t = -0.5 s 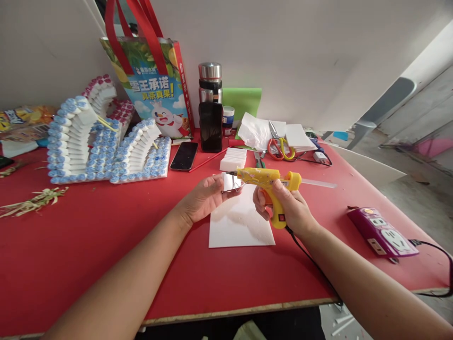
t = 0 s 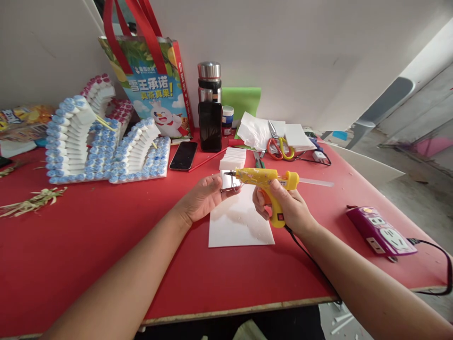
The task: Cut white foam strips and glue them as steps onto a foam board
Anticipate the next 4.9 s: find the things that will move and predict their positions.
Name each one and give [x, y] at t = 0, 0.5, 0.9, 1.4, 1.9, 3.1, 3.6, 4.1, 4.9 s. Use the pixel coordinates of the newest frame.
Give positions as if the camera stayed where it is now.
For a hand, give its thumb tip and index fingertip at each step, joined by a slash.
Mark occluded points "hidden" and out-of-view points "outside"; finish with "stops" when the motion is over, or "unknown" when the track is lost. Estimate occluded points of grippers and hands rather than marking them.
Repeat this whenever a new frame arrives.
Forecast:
small white foam strip: [231, 179] [229, 178] [226, 174] [226, 172] [230, 178] [229, 178] [224, 172] [227, 175] [229, 178]
left hand: [221, 176]/[238, 177] [219, 173]/[237, 175] [217, 170]/[235, 172] [216, 168]/[233, 170] [218, 174]/[238, 175] [219, 173]/[238, 173] [214, 169]/[231, 170] [215, 171]/[235, 171] [218, 176]/[237, 175]
right hand: [271, 179]/[264, 203] [269, 182]/[263, 205] [264, 185]/[263, 211] [276, 176]/[259, 187] [270, 177]/[265, 203] [268, 181]/[266, 206] [262, 186]/[265, 210] [274, 177]/[260, 192] [270, 179]/[268, 201]

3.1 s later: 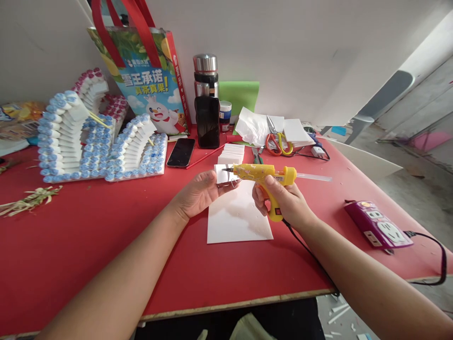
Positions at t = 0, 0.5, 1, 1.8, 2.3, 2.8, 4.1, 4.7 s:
small white foam strip: [226, 174] [222, 168] [224, 171] [227, 174] [225, 172] [219, 166] [225, 173] [218, 166]
left hand: [215, 169]/[235, 169] [210, 165]/[229, 166] [212, 167]/[233, 167] [214, 172]/[235, 171] [213, 169]/[234, 168] [209, 165]/[228, 162] [210, 170]/[234, 169] [207, 164]/[226, 159]
right hand: [265, 176]/[264, 201] [260, 182]/[263, 206] [272, 172]/[258, 188] [268, 174]/[265, 197] [265, 176]/[268, 202] [260, 181]/[264, 205] [267, 173]/[269, 198] [260, 179]/[269, 204]

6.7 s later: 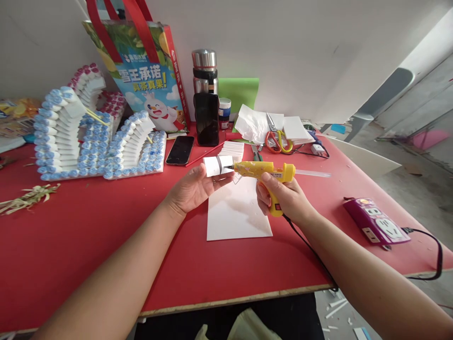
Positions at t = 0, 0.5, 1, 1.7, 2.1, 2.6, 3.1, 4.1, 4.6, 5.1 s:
small white foam strip: [219, 165] [217, 163] [222, 168] [219, 166] [213, 159] [221, 167] [221, 168] [219, 166] [215, 161] [227, 172]
left hand: [204, 162]/[226, 160] [204, 159]/[226, 158] [206, 164]/[231, 164] [205, 163]/[228, 160] [202, 157]/[222, 155] [205, 163]/[229, 163] [206, 164]/[231, 164] [203, 162]/[227, 159] [204, 158]/[223, 155] [214, 168]/[235, 169]
right hand: [262, 174]/[271, 200] [268, 171]/[261, 190] [269, 168]/[269, 192] [265, 171]/[272, 198] [259, 177]/[269, 202] [270, 168]/[264, 186] [272, 167]/[266, 191] [266, 169]/[265, 196] [261, 173]/[264, 200] [277, 172]/[261, 193]

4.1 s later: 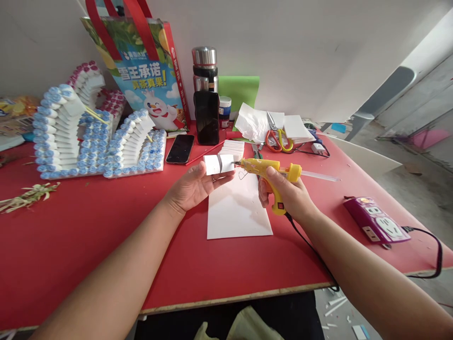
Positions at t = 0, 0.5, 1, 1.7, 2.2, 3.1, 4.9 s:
yellow hot glue gun: [271, 173] [269, 175] [275, 176] [272, 179] [271, 179] [265, 187] [314, 178]
small white foam strip: [219, 164] [215, 160] [227, 171] [230, 175] [230, 175] [221, 163] [234, 172]
left hand: [203, 160]/[227, 157] [204, 156]/[223, 154] [214, 166]/[235, 167] [221, 174]/[238, 172] [221, 174]/[237, 171] [207, 161]/[229, 160] [234, 179]/[240, 162]
right hand: [266, 168]/[265, 195] [261, 171]/[264, 198] [277, 170]/[261, 191] [269, 177]/[260, 198] [266, 178]/[259, 198] [258, 186]/[258, 206] [312, 199]/[321, 191]

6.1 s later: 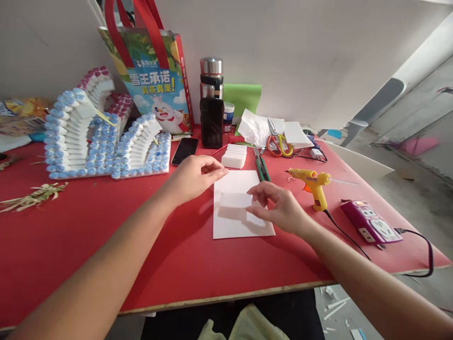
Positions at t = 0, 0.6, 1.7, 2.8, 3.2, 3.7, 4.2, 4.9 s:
small white foam strip: [236, 200] [238, 198] [236, 207] [231, 221] stops
left hand: [232, 174]/[226, 176] [229, 216]/[231, 184] [226, 220]/[229, 195] [219, 221]/[212, 220] stops
right hand: [250, 210]/[252, 197] [254, 213]/[256, 196] [248, 221]/[246, 204] [242, 229]/[234, 213] stops

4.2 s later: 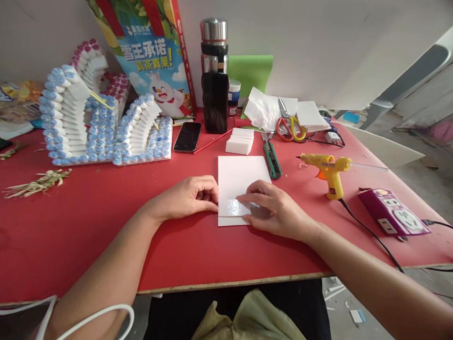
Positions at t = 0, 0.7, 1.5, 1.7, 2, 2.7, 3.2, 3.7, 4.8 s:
left hand: [223, 208]/[215, 208] [221, 208]/[215, 207] [220, 205]/[216, 207] [220, 205]/[216, 206] [218, 205]/[214, 207] [220, 198]/[211, 197] [228, 205]/[224, 202] [227, 206]/[226, 204] [229, 204]/[230, 201]
right hand: [247, 216]/[238, 201] [247, 215]/[238, 200] [248, 213]/[239, 203] [248, 213]/[239, 205] [247, 214]/[238, 205] [247, 214]/[238, 206] [247, 213]/[238, 205] [247, 214]/[238, 205] [263, 210]/[241, 213]

